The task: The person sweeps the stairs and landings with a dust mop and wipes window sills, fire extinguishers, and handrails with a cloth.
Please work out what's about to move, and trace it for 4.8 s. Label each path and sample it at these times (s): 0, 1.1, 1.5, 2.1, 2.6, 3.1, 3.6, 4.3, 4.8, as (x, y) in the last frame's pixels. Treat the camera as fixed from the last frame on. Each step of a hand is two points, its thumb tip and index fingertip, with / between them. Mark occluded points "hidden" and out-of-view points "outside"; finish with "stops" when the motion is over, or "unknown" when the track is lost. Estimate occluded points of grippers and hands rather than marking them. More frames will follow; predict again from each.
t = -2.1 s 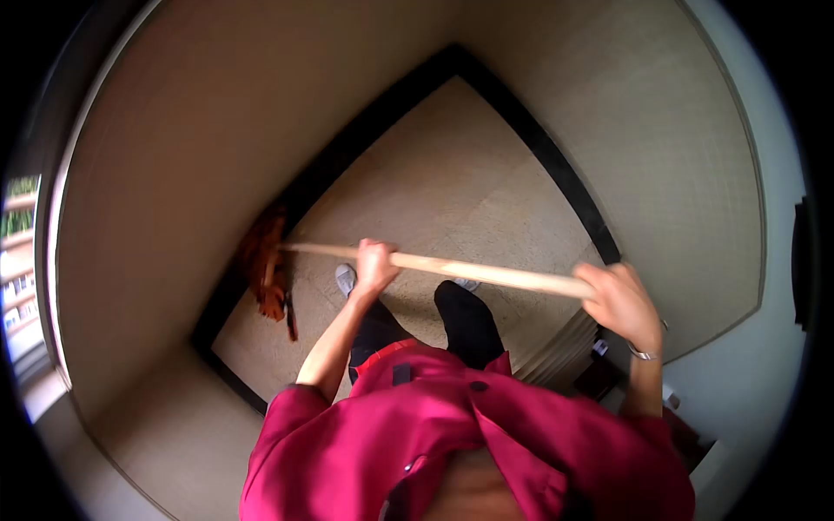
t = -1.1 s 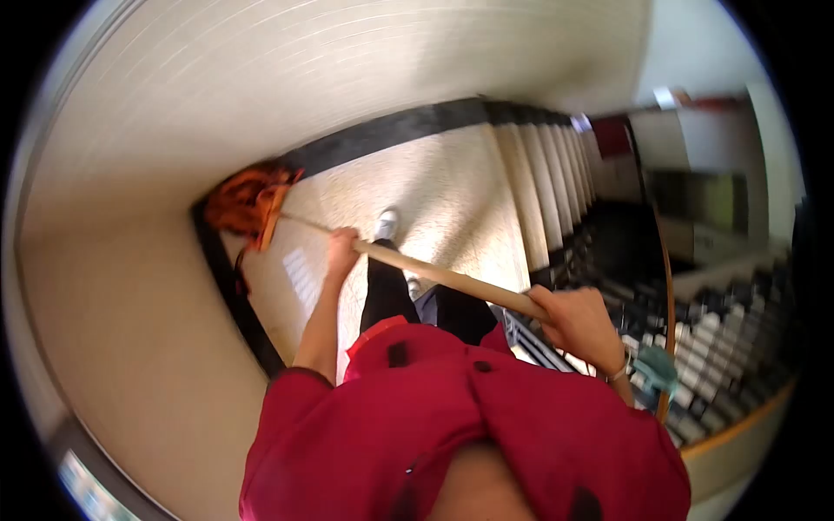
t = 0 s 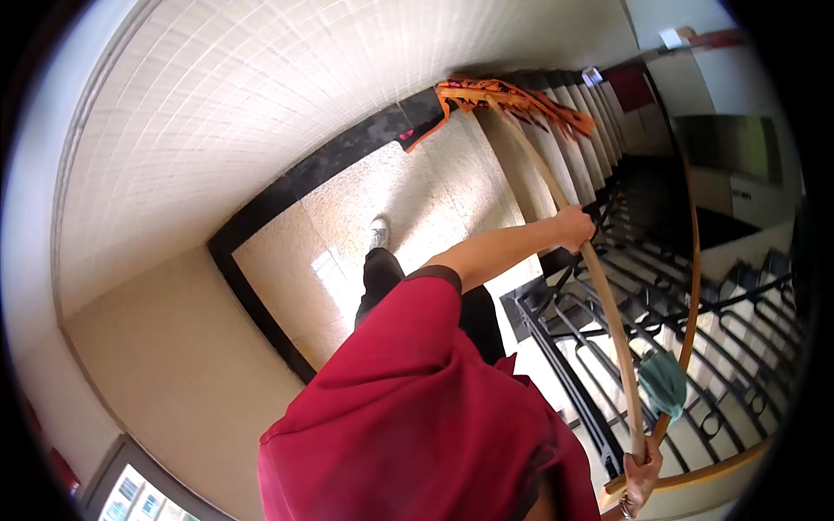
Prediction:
orange dust mop with wooden handle: (563, 206) (314, 284) (432, 209) (520, 120) (551, 111) (566, 119) (561, 134) (578, 155) (608, 127)
gray-green cleaning cloth: (662, 383) (662, 383) (662, 383) (663, 377) (686, 281) (687, 241) (684, 218) (691, 190) hidden
left hand: (574, 247)/(577, 241) (328, 286)/(327, 288) (446, 223)/(437, 225) (534, 141)/(527, 138) (556, 126)/(552, 126) (569, 134)/(564, 132) (564, 143)/(558, 140) (576, 155)/(574, 155) (581, 138)/(582, 138)
right hand: (630, 456)/(639, 446) (423, 241)/(409, 234) (722, 339)/(735, 321) (662, 389)/(682, 383) (687, 285)/(700, 285) (688, 246)/(698, 246) (687, 222)/(696, 224) (677, 161)/(679, 151) (645, 116)/(639, 106)

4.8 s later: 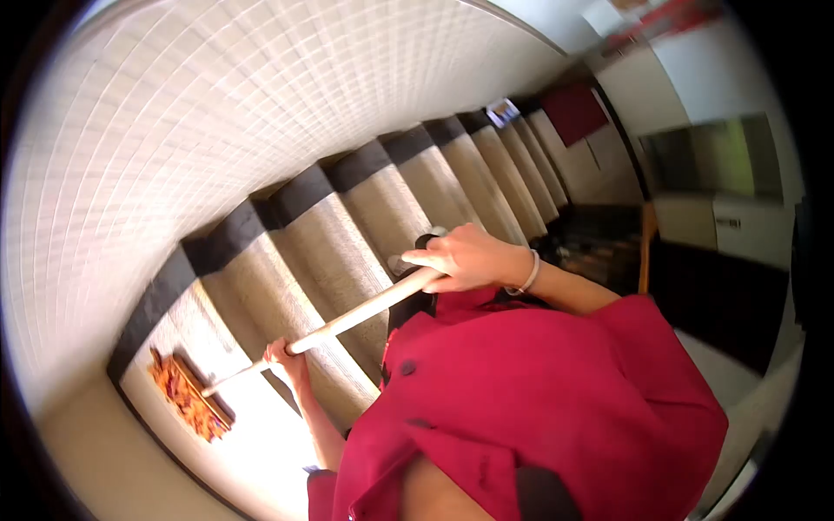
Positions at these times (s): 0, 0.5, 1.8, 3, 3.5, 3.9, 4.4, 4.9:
orange dust mop with wooden handle: (302, 345) (249, 315) (279, 440) (380, 399) (385, 192) (446, 173) (274, 218) (293, 320)
left hand: (292, 344)/(292, 346) (268, 302)/(264, 302) (274, 416)/(286, 420) (373, 384)/(385, 389) (389, 190)/(389, 195) (481, 170)/(474, 166) (290, 223)/(285, 222) (297, 328)/(296, 330)
right hand: (435, 284)/(412, 258) (436, 113)/(408, 111) unknown

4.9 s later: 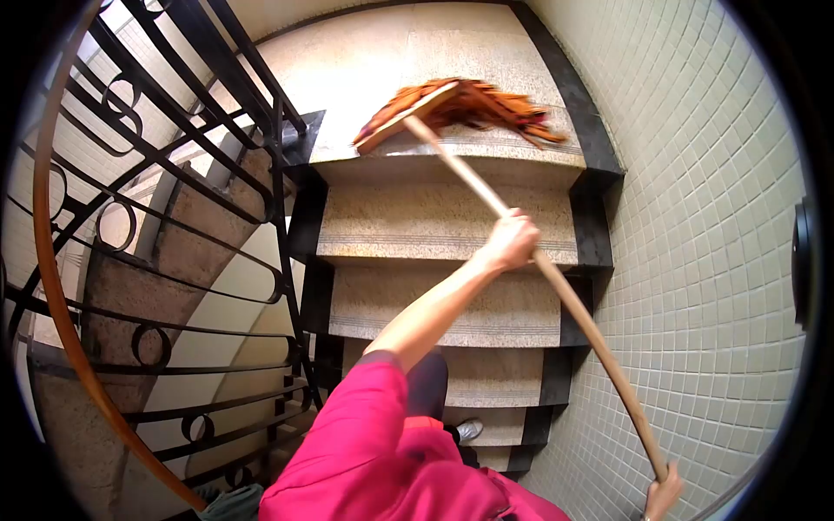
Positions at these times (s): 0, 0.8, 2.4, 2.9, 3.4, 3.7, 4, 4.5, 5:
orange dust mop with wooden handle: (534, 254) (483, 268) (517, 448) (543, 452) (569, 455) (575, 457) (486, 415) (469, 420) (628, 477)
left hand: (526, 252)/(526, 250) (488, 284)/(485, 283) (528, 476)/(530, 473) unknown
right hand: (655, 486)/(667, 471) (673, 497)/(677, 482) outside unknown

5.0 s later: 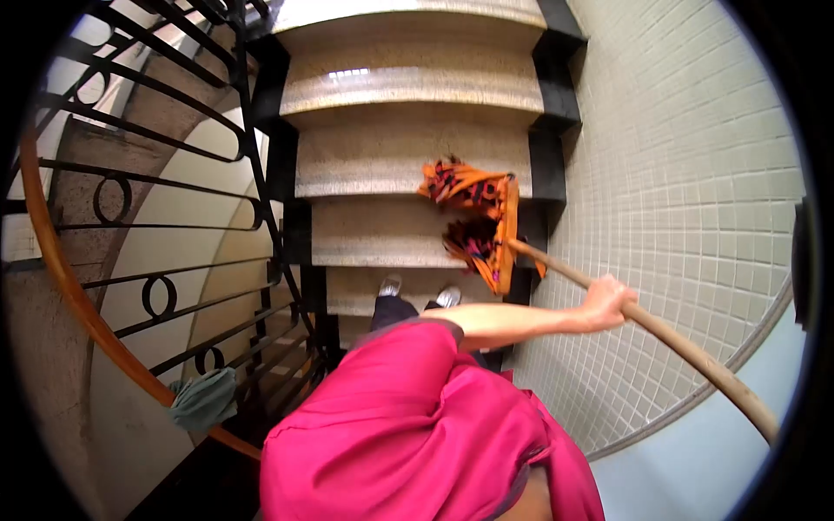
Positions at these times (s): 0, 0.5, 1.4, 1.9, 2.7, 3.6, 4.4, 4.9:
orange dust mop with wooden handle: (625, 307) (599, 231) (610, 192) (610, 192) hidden hidden hidden hidden
gray-green cleaning cloth: (205, 399) (205, 399) (170, 399) (329, 115) hidden hidden hidden hidden
left hand: (622, 309)/(624, 307) (579, 241)/(574, 220) (169, 390)/(163, 398) (306, 132)/(290, 89) unknown

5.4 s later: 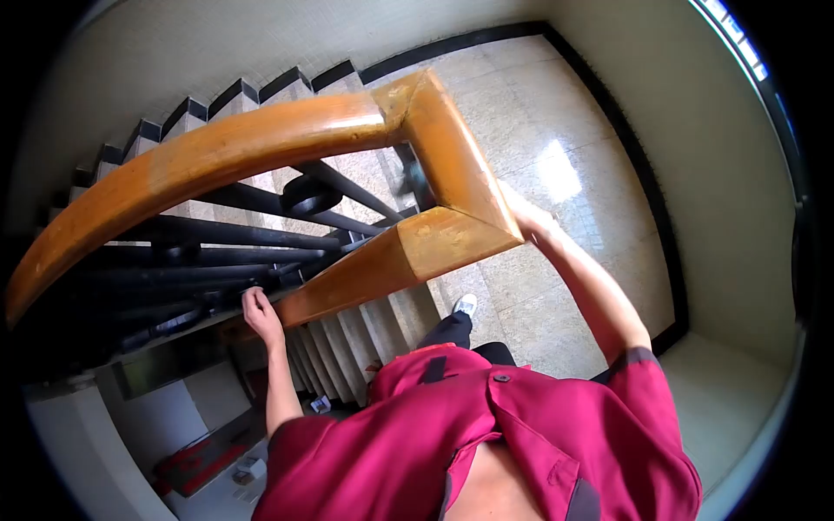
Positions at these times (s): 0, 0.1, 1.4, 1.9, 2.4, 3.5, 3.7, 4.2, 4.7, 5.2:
gray-green cleaning cloth: (412, 176) (506, 202) hidden hidden hidden hidden hidden hidden hidden hidden
left hand: (257, 291)/(259, 290) (244, 278)/(245, 272) unknown
right hand: (469, 211)/(462, 198) (505, 239)/(489, 214) unknown

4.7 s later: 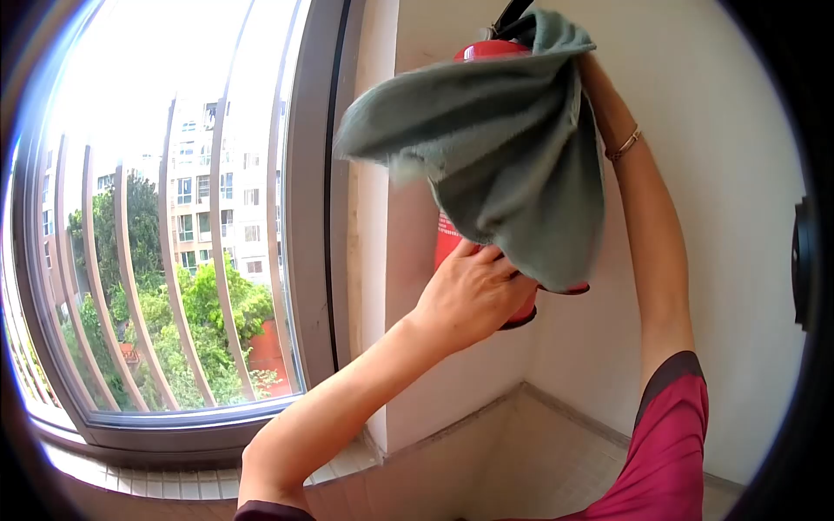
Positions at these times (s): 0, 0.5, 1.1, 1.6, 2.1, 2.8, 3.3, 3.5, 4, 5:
gray-green cleaning cloth: (502, 150) (513, 186) (482, 317) (424, 445) (292, 460) (105, 478) hidden hidden hidden (140, 446)
left hand: (512, 293)/(534, 267) (509, 284)/(527, 259) (310, 507)/(313, 494) outside outside unknown
right hand: (543, 27)/(541, 16) (462, 57)/(443, 41) (510, 242)/(477, 222) (403, 369)/(395, 342) (319, 478)/(295, 449) (122, 496)/(100, 476) unknown

